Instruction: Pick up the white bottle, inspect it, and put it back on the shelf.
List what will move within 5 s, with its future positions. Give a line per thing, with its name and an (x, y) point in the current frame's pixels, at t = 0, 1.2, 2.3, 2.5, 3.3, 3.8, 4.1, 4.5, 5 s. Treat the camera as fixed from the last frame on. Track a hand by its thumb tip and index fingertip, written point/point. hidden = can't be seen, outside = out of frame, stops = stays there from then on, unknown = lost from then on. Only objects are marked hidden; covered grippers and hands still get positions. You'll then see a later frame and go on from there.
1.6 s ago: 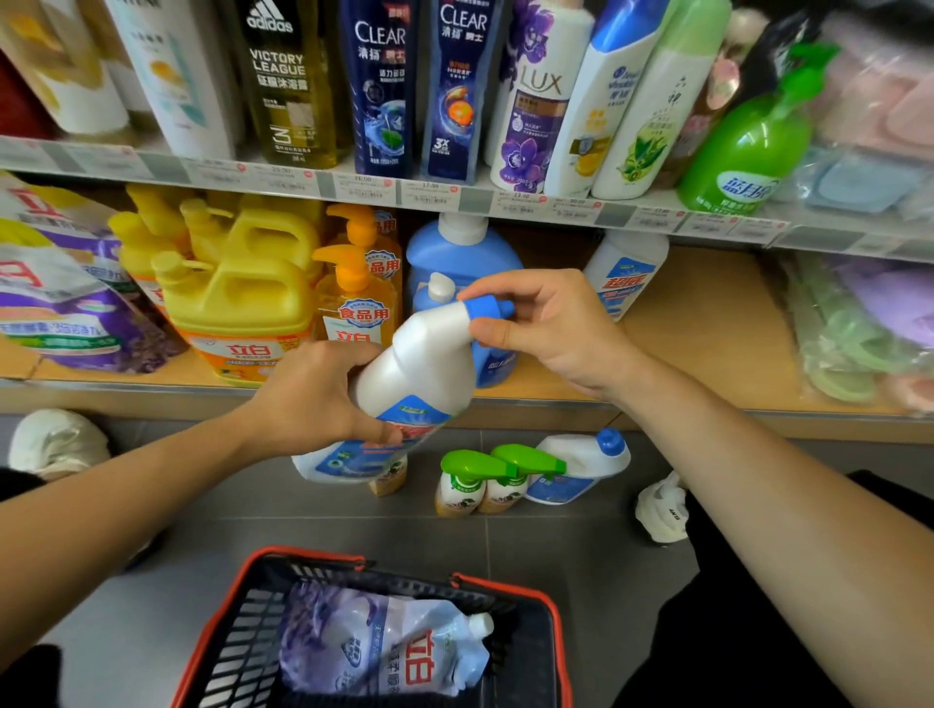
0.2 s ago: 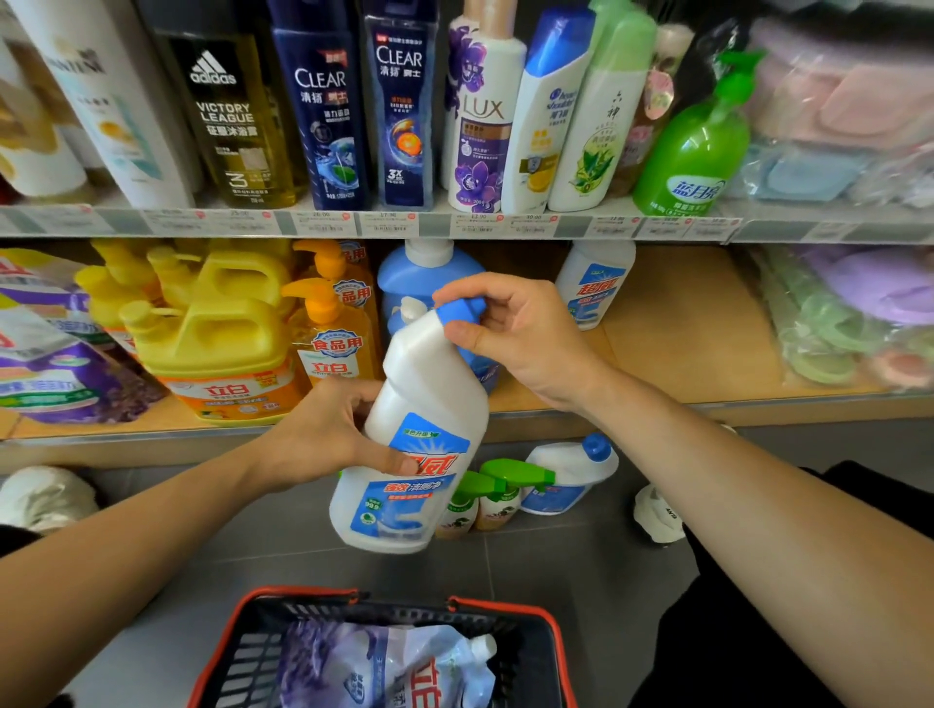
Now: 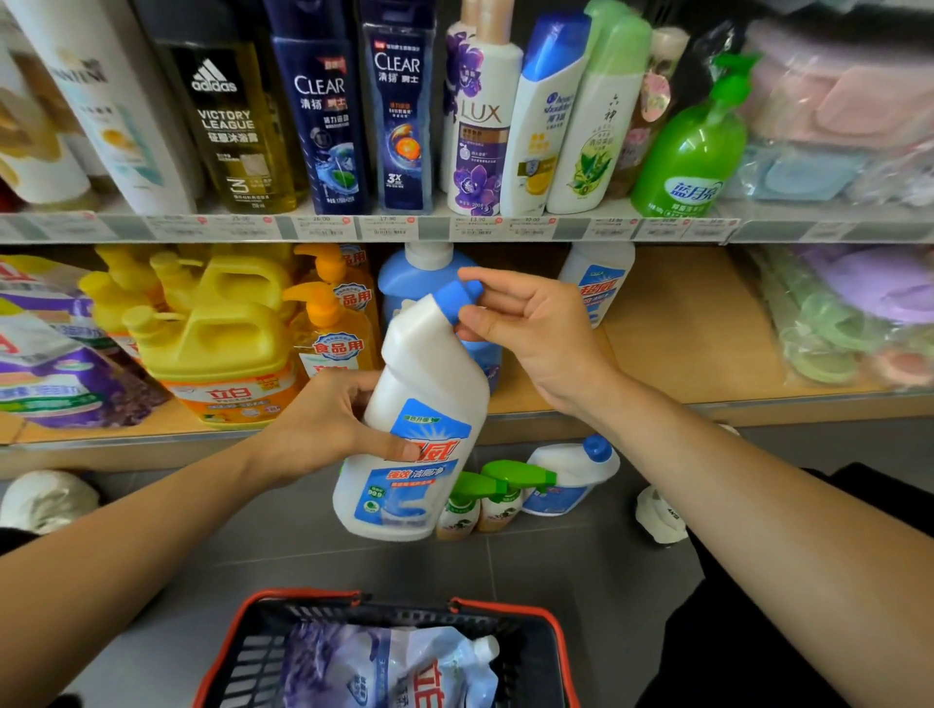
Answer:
white cleaner bottle with blue cap: (416, 423) (348, 386) (406, 434) (433, 395) (525, 366) (432, 357) (448, 337) (654, 387) (714, 352)
left hand: (417, 450)/(427, 404) (383, 387)/(391, 359) (429, 431)/(408, 376) (433, 408)/(410, 356) (434, 373)/(427, 324) (398, 337)/(410, 310) (400, 321)/(407, 306) (456, 368)/(459, 388) (502, 369)/(501, 341)
right hand: (465, 319)/(464, 265) (448, 489)/(438, 424) (427, 372)/(414, 303) (452, 344)/(432, 295) (489, 341)/(492, 270) (455, 487)/(436, 431) (505, 436)/(498, 390) (607, 336)/(598, 334) (642, 297)/(654, 285)

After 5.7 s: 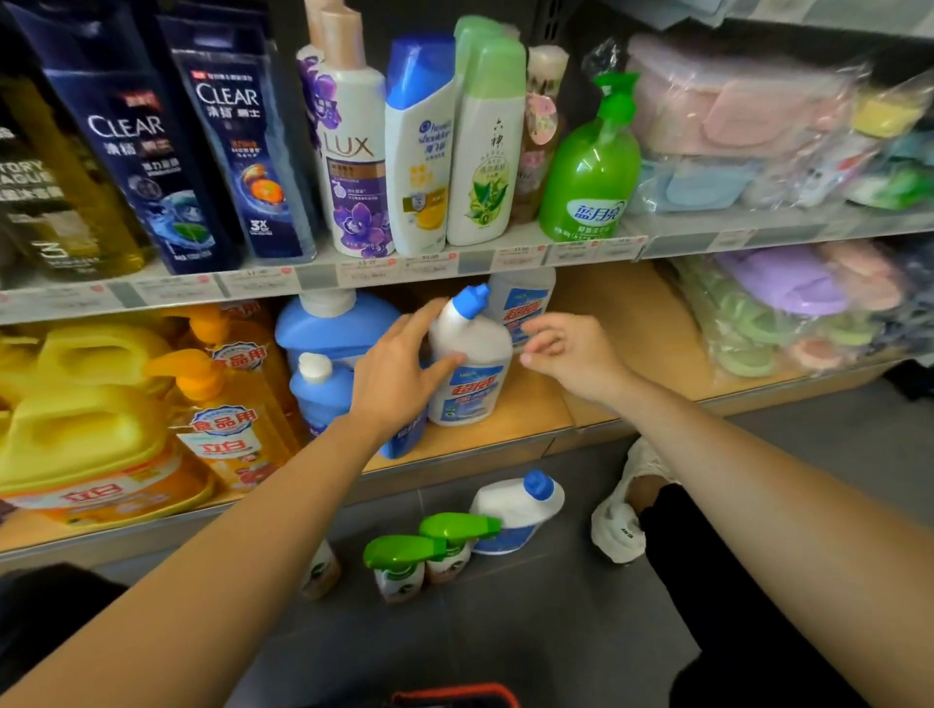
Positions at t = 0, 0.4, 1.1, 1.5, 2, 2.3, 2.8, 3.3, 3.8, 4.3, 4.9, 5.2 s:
white cleaner bottle with blue cap: (468, 365) (481, 357) (494, 365) (468, 375) stops
white cleaner bottle with blue cap: (521, 301) (521, 301) (535, 321) (584, 369) (462, 469) (346, 492) (265, 563) (211, 591) (211, 623) (224, 558) (164, 479) (224, 556)
left hand: (463, 355)/(447, 298) (459, 338)/(436, 307) (477, 369)/(460, 330) (456, 387)/(444, 355) (460, 532)/(444, 398) (378, 511)/(357, 421) (281, 588)/(272, 474) (265, 601)/(249, 479) (269, 614)/(270, 483) (269, 580)/(257, 472) (199, 482)/(197, 453) (242, 527)/(193, 441)
right hand: (522, 363)/(522, 328) (530, 334)/(557, 301) (520, 330)/(551, 302) (579, 391)/(589, 341) (491, 457)/(484, 395) (396, 480)/(393, 419) (333, 476)/(348, 433) (324, 431)/(332, 450) (336, 416)/(339, 409) (336, 462)/(346, 415) (326, 526)/(349, 446) (343, 527)/(336, 439)

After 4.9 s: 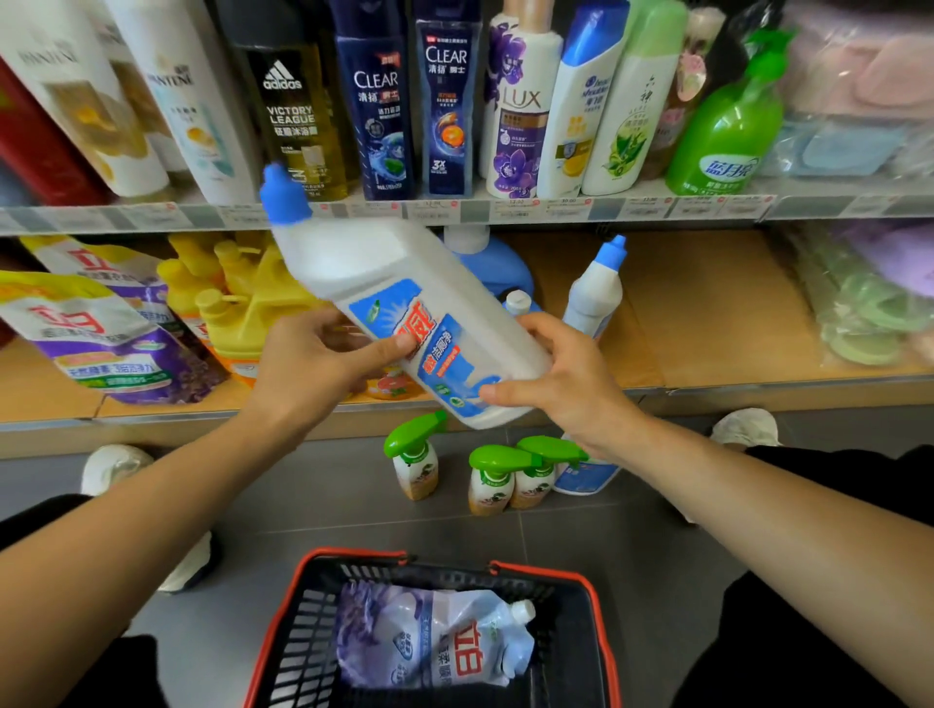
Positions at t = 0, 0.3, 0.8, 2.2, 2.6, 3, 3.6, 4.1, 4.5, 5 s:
white cleaner bottle with blue cap: (416, 314) (449, 369) (451, 376) (482, 332) (471, 300) (471, 273) (467, 319) (461, 295) (481, 314) (533, 345)
left hand: (408, 339)/(394, 327) (426, 381)/(397, 316) (441, 427)/(446, 365) (447, 380)/(446, 314) (441, 340)/(445, 297) (419, 287)/(433, 257) (432, 289)/(417, 268) (410, 268)/(357, 235) (384, 303)/(377, 273) (447, 380)/(437, 380)
right hand: (480, 395)/(497, 342) (492, 397)/(493, 331) (478, 380)/(488, 290) (565, 271)/(545, 251) (478, 388)/(479, 323) (484, 358)/(526, 280) (517, 328)/(491, 317) (557, 357)/(546, 365) (584, 326)/(566, 338) (617, 306)/(624, 274)

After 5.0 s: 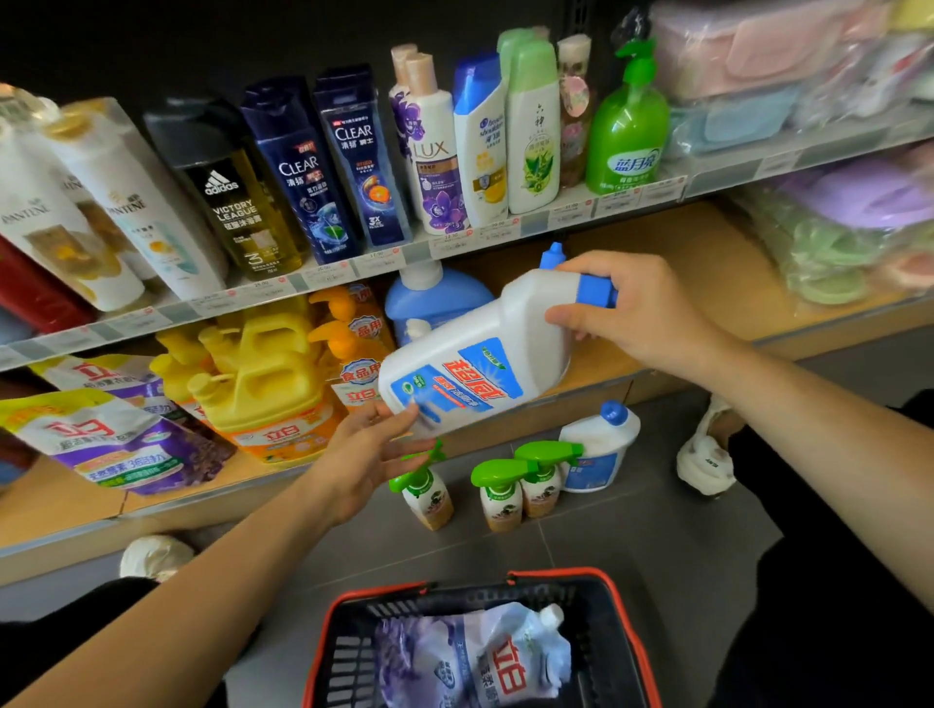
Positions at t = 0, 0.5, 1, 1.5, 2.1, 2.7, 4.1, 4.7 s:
white cleaner bottle with blue cap: (552, 260) (552, 260) (558, 287) (569, 297) (578, 263) (564, 252) stops
white cleaner bottle with blue cap: (479, 362) (613, 307) (629, 295) (624, 292) (622, 282) (586, 244) stops
white cleaner bottle with blue cap: (597, 450) (597, 450) (597, 450) (597, 450) (597, 450) (597, 450) (621, 315) (624, 302)
spray bottle with green trigger: (541, 480) (541, 480) (541, 480) (541, 480) (541, 480) (544, 480) (551, 380) (547, 317)
left hand: (419, 409)/(416, 411) (510, 370)/(510, 369) (576, 317)/(540, 262) (559, 347)/(528, 330) (566, 312)/(541, 282) (565, 448)/(562, 431) (559, 343)/(553, 325) (556, 283)/(547, 259)
right hand: (547, 311)/(550, 280) (619, 247)/(627, 223) (631, 275)/(625, 251) (628, 313)/(640, 271) (626, 301)/(636, 283) (591, 369)/(590, 361) (608, 237)/(630, 264) (615, 310)/(639, 283)

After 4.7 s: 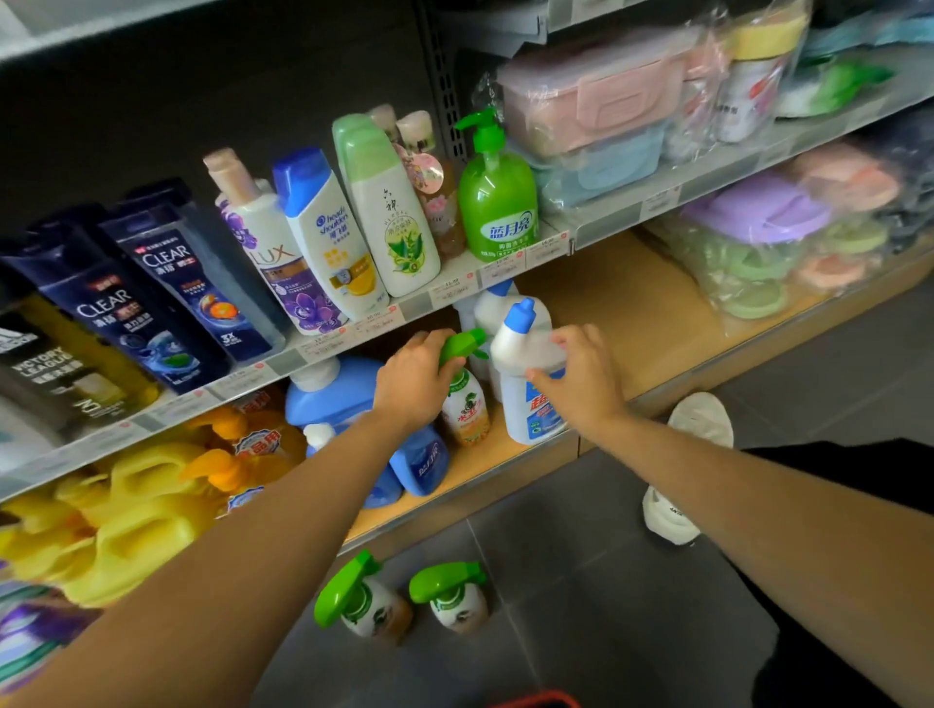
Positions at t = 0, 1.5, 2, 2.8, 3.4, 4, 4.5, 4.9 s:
white cleaner bottle with blue cap: (530, 375) (418, 437) (418, 437) (418, 437) (418, 437) (418, 437) (418, 437) (476, 395)
spray bottle with green trigger: (463, 394) (403, 355) stops
spray bottle with green trigger: (455, 599) (485, 519) (471, 416) (445, 394) (431, 350) stops
spray bottle with green trigger: (369, 601) (379, 594) (423, 518) (406, 495) (448, 472) (455, 420) (462, 419) (465, 426)
left hand: (462, 358)/(451, 331) (384, 567)/(378, 541) (416, 495)/(402, 472) (402, 467)/(391, 444) (435, 445)/(421, 403) (402, 452)/(400, 401) (390, 450)/(390, 396) (339, 449)/(332, 409)
right hand: (530, 376)/(550, 343) (451, 513)/(458, 480) (457, 397)/(448, 360) (451, 370)/(436, 323) (441, 425)/(442, 412) (454, 375)/(445, 340) (473, 378)/(463, 340) (524, 387)/(544, 340)

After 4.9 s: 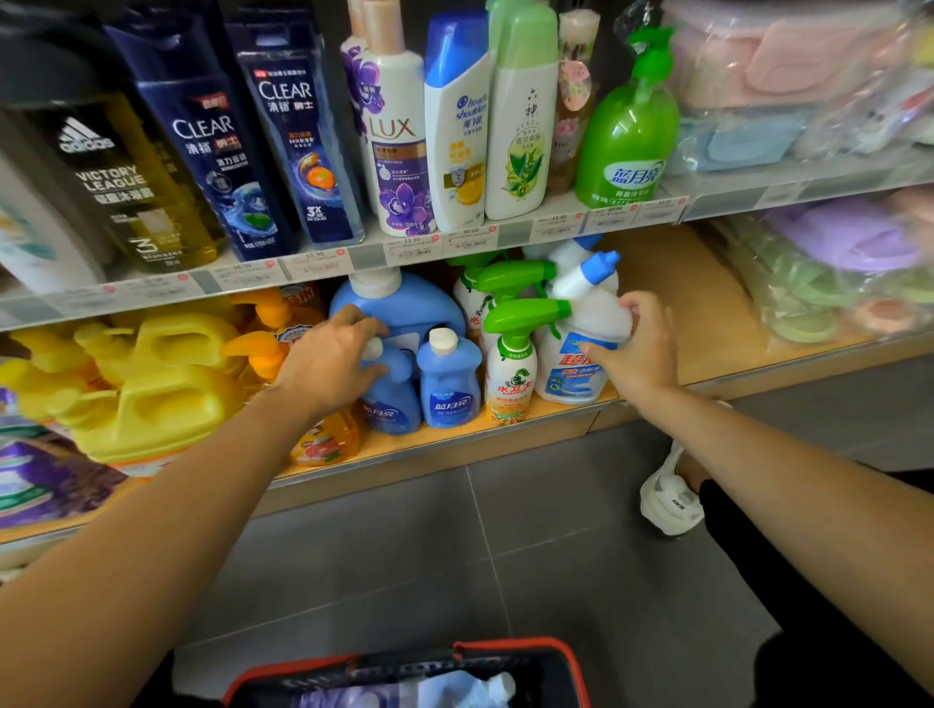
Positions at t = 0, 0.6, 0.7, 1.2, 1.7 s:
white cleaner bottle with blue cap: (581, 339) (588, 337) (588, 337) (593, 322) (593, 322)
left hand: (383, 365)/(383, 323) (396, 375)/(380, 355) (397, 376)/(383, 351) (323, 407)/(334, 347) (284, 362)/(284, 343)
right hand: (583, 350)/(616, 307) (601, 342)/(605, 291) (599, 345)/(616, 288) (452, 374)/(446, 317) (446, 349)/(431, 329)

